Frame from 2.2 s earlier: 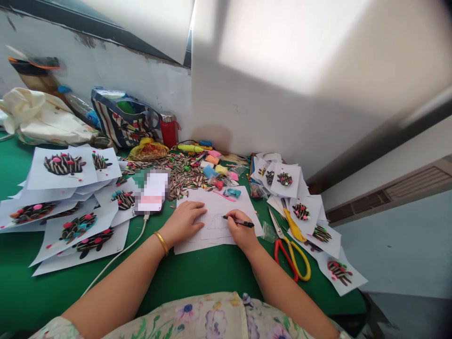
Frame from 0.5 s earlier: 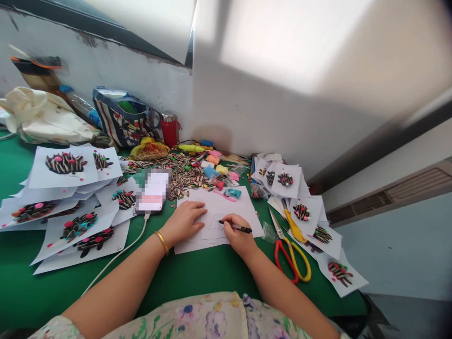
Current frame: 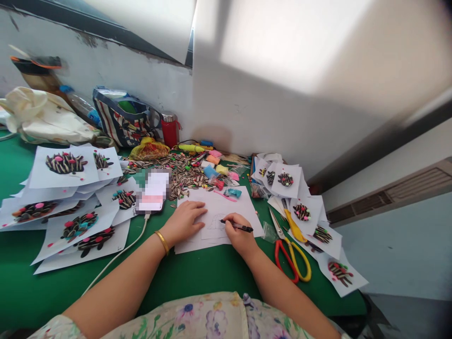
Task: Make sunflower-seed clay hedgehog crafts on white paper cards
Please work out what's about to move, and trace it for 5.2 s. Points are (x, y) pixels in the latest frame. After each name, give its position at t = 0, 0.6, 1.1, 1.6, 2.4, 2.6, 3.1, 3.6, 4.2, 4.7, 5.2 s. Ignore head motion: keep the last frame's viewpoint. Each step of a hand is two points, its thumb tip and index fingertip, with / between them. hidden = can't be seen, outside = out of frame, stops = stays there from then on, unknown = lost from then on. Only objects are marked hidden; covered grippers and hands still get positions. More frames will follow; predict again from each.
right hand: (228, 222)/(223, 222) (230, 221)/(225, 221) (232, 221)/(227, 221) (233, 219)/(228, 219) (235, 218)/(230, 219) (234, 220)/(229, 220) (235, 219)/(230, 219) (236, 218)/(232, 219) (236, 221)/(231, 221) (234, 222)/(229, 222) (227, 225)/(222, 225)

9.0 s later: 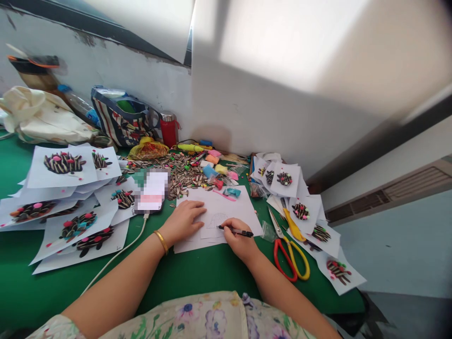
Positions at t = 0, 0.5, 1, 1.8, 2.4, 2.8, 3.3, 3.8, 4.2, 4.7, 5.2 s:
black pen: (236, 231) (239, 229) (242, 228) (244, 226) (245, 227) (237, 231) (237, 231) (239, 229) (240, 229) (242, 228) (243, 226)
right hand: (227, 227)/(222, 227) (230, 226)/(225, 226) (233, 225)/(227, 225) (235, 224)/(231, 224) (236, 224)/(231, 225) (228, 228)/(222, 228) (228, 228)/(222, 228) (230, 227)/(225, 227) (231, 227)/(226, 227) (233, 226)/(228, 227) (235, 225)/(230, 226)

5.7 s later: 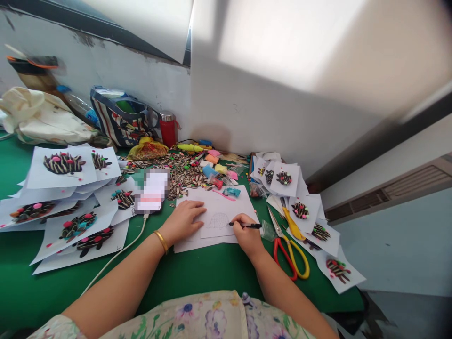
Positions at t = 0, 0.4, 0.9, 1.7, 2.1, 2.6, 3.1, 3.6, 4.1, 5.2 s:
black pen: (245, 225) (245, 225) (243, 226) (240, 229) (241, 226) (246, 220) (242, 220) (236, 216) (236, 216) hidden
right hand: (237, 223)/(232, 225) (237, 224)/(233, 225) (235, 225)/(231, 227) (231, 226)/(226, 228) (232, 223)/(228, 226) (241, 216)/(237, 208) (251, 218)/(243, 208) (243, 217)/(237, 209) (241, 213)/(237, 211) (223, 209)/(220, 213)

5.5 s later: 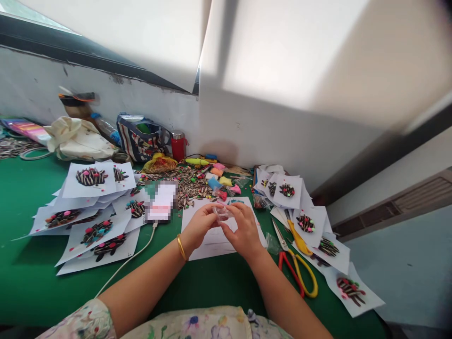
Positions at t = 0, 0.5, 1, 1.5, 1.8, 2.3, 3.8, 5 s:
small clear bag of white clay: (222, 213) (220, 222) (217, 222) (220, 218) (222, 222) (221, 222) (222, 218) (224, 218)
left hand: (224, 215)/(225, 208) (221, 221)/(221, 216) (218, 216)/(210, 214) (219, 218)/(213, 208) (223, 222)/(221, 219) (220, 216)/(216, 216) (216, 212)/(218, 212) (220, 216)/(226, 217)
right hand: (225, 222)/(226, 207) (226, 225)/(222, 213) (226, 223)/(221, 220) (225, 223)/(224, 212) (224, 222)/(223, 225) (228, 217)/(223, 220) (231, 215)/(231, 219) (228, 220)/(229, 215)

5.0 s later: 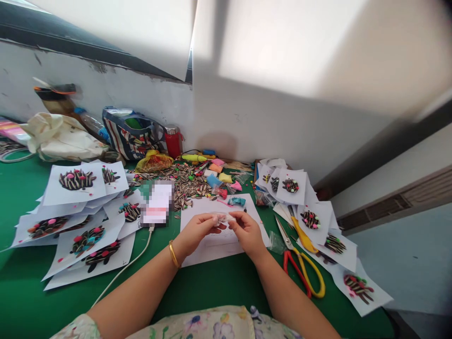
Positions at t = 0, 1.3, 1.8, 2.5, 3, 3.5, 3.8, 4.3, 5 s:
small clear bag of white clay: (225, 219) (224, 223) (227, 216) (224, 223) (225, 214) (220, 221) (221, 224) (221, 226) (220, 233)
left hand: (221, 219)/(227, 218) (226, 227)/(227, 215) (222, 219)/(224, 213) (221, 227)/(227, 224) (222, 222)/(222, 222) (220, 218)/(218, 220) stops
right hand: (229, 222)/(230, 215) (229, 222)/(228, 224) (233, 217)/(233, 215) (227, 223)/(228, 227) (230, 224)/(228, 223) (225, 223)/(224, 223) (225, 225)/(227, 227) (227, 221)/(228, 225) (225, 235)/(226, 230)

